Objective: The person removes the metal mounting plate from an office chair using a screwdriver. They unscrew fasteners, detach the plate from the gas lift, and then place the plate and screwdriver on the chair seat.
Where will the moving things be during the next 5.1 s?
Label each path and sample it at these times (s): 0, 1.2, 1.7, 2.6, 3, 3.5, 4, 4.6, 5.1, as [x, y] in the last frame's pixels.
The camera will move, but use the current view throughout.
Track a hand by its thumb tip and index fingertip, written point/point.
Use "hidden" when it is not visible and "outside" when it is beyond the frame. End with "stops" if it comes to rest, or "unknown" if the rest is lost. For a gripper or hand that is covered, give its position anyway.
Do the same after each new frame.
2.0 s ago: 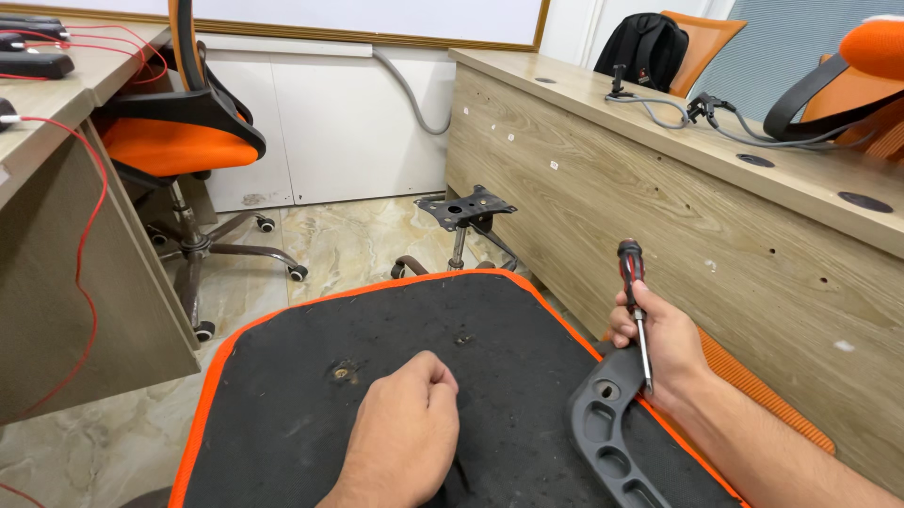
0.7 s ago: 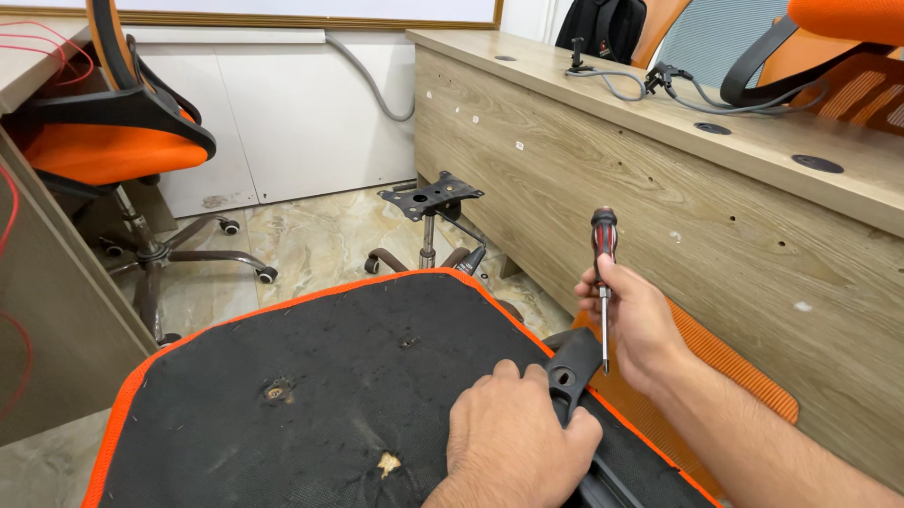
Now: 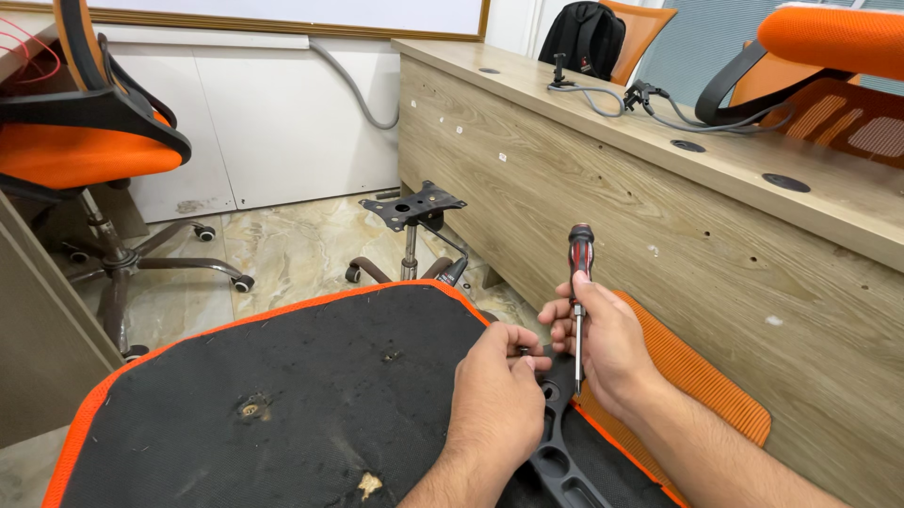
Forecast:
red and black screwdriver: [581, 289] [602, 273] [592, 270] [602, 268] [587, 267] [582, 275] [575, 274] [578, 275] [584, 277]
left hand: [529, 359]/[537, 349] [552, 391]/[552, 380] [552, 389]/[546, 378] [552, 392]/[549, 372] [552, 393]/[546, 373] [551, 391]/[547, 370] [554, 389]/[551, 381] [565, 401]/[547, 393] [566, 400]/[551, 394]
right hand: [582, 276]/[560, 291] [599, 270]/[579, 279] [590, 269]/[568, 277] [598, 273]/[573, 278] [586, 268]/[562, 277] [564, 282]/[559, 287] [556, 295]/[560, 278] [555, 299]/[563, 286] [576, 299]/[563, 291]

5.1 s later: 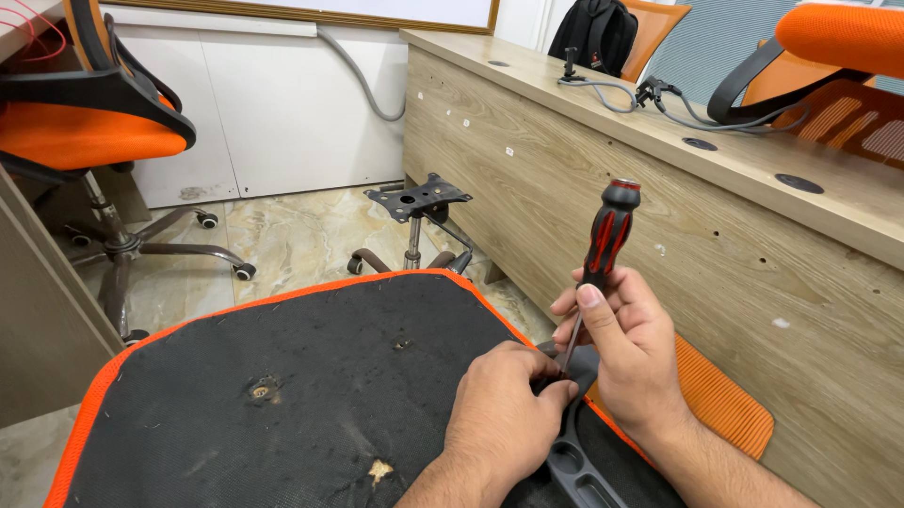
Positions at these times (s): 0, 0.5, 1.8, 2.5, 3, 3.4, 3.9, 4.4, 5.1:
left hand: [575, 390]/[559, 384] [578, 385]/[552, 398] [571, 366]/[561, 362] [568, 373]/[559, 357] [570, 375]/[556, 366] [577, 394]/[547, 381] [570, 388]/[558, 358] [578, 383]/[556, 357] [572, 378]/[563, 361]
right hand: [589, 289]/[575, 281] [589, 292]/[571, 273] [588, 280]/[564, 274] [572, 292]/[563, 273] [599, 285]/[584, 267] [597, 290]/[580, 275] [596, 288]/[577, 275] [583, 292]/[575, 275] [583, 283]/[593, 272]

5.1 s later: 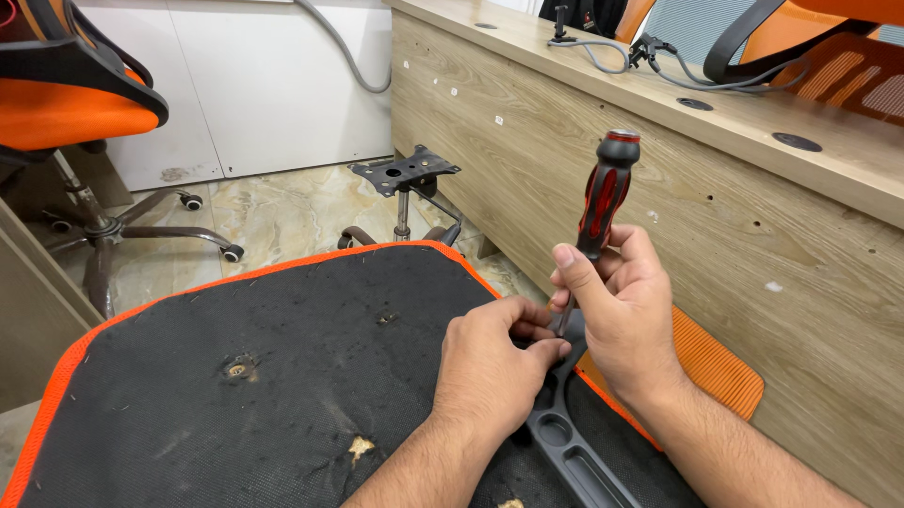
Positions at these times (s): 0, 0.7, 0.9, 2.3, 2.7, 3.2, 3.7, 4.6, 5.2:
red and black screwdriver: [593, 229] [596, 226] [601, 229] [580, 223] [569, 223] [564, 221] [565, 223] [571, 224] [577, 233]
left hand: [557, 350]/[548, 334] [558, 341]/[559, 330] [560, 347]/[553, 336] [568, 328]/[560, 333] [562, 322]/[561, 319] [560, 327]/[554, 324] [559, 328]/[556, 327] stops
right hand: [566, 253]/[577, 242] [582, 247]/[565, 244] [572, 249]/[576, 247] [558, 253]/[566, 243] [575, 203]/[549, 169] [546, 215]/[538, 226] [558, 235]/[529, 233] [576, 251]/[550, 242] [560, 256]/[569, 246]

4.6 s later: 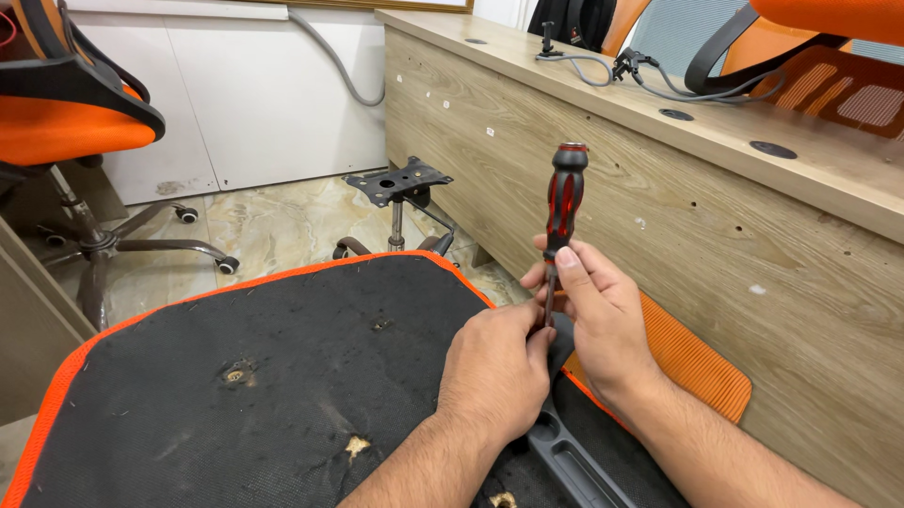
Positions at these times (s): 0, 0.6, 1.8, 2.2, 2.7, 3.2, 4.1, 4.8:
red and black screwdriver: [559, 231] [565, 240] [567, 244] [578, 242] [569, 238] [557, 240] [572, 239] [564, 237]
left hand: [550, 330]/[545, 333] [553, 335]/[550, 333] [554, 351]/[545, 340] stops
right hand: [564, 257]/[540, 249] [549, 262]/[558, 253] [545, 269]/[552, 254] [556, 261]/[556, 256] [574, 257]/[551, 253] [559, 264]/[545, 256] [564, 259]/[555, 255] [579, 260]/[551, 250]

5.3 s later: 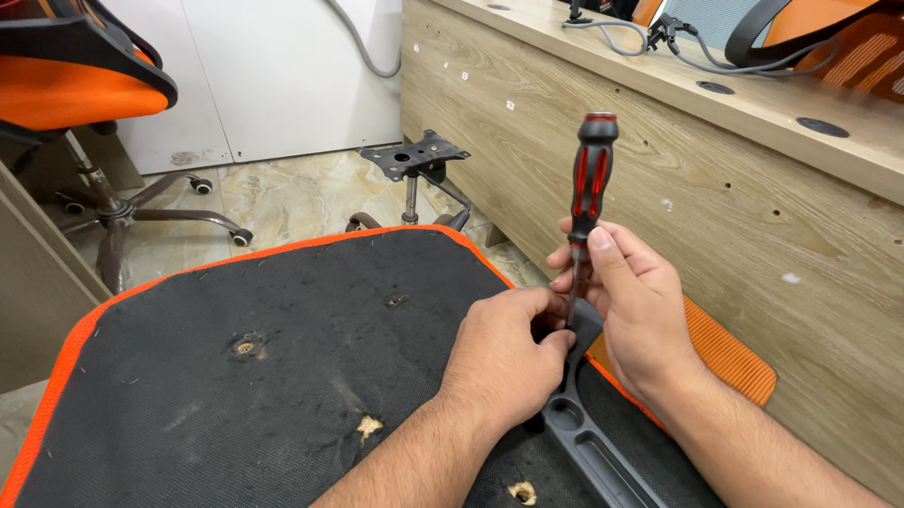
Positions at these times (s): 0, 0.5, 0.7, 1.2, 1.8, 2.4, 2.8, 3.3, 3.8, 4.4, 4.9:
red and black screwdriver: [583, 214] [581, 216] [585, 214] [586, 213] [589, 213] [590, 215] [589, 215] [591, 212] [597, 212] [608, 213] [595, 213]
left hand: [569, 339]/[566, 327] [575, 323]/[569, 318] [575, 321]/[568, 315] [569, 334]/[570, 322] [571, 339]/[567, 326] [572, 341]/[568, 324] [571, 342]/[565, 329] [570, 338]/[572, 322] [571, 335]/[573, 319] [570, 340]/[565, 329] [561, 337]/[568, 325]
right hand: [597, 237]/[567, 232] [577, 245]/[571, 235] [604, 236]/[568, 232] [593, 236]/[563, 232] [599, 234]/[564, 228] [587, 233]/[577, 231] [585, 233]/[574, 235] [606, 228]/[575, 237] [612, 225]/[575, 230] [605, 229]/[591, 235] [597, 234]/[582, 233]

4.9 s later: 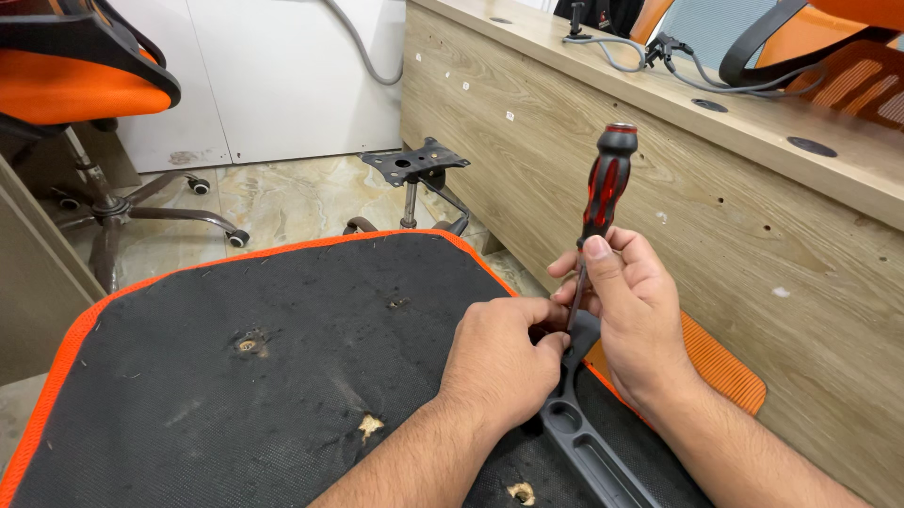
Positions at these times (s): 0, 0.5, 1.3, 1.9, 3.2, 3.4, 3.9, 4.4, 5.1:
red and black screwdriver: [596, 223] [597, 227] [604, 225] [604, 223] [561, 265] [544, 265] [562, 264] [552, 250] [537, 212]
dark grey plastic armrest bracket: [582, 443] [582, 443] [582, 443] [582, 443] [535, 400] [524, 391] [518, 388] [500, 378] [500, 388]
small dark screw: hidden [567, 336] [566, 344] [568, 334] [507, 305] [494, 303] hidden hidden [472, 307]
left hand: [561, 343]/[567, 332] [564, 346]/[570, 325] [556, 335]/[565, 324] [563, 339]/[565, 323] [506, 324]/[506, 285] [487, 324]/[492, 295] [486, 304]/[491, 298] [471, 296]/[479, 270] [465, 300]/[471, 293]
right hand: [598, 244]/[583, 242] [602, 240]/[583, 246] [605, 237]/[585, 241] [620, 235]/[579, 237] [519, 274]/[544, 283] [501, 273]/[524, 284] [516, 281]/[553, 271] [513, 270]/[545, 259] [544, 206]/[524, 215]

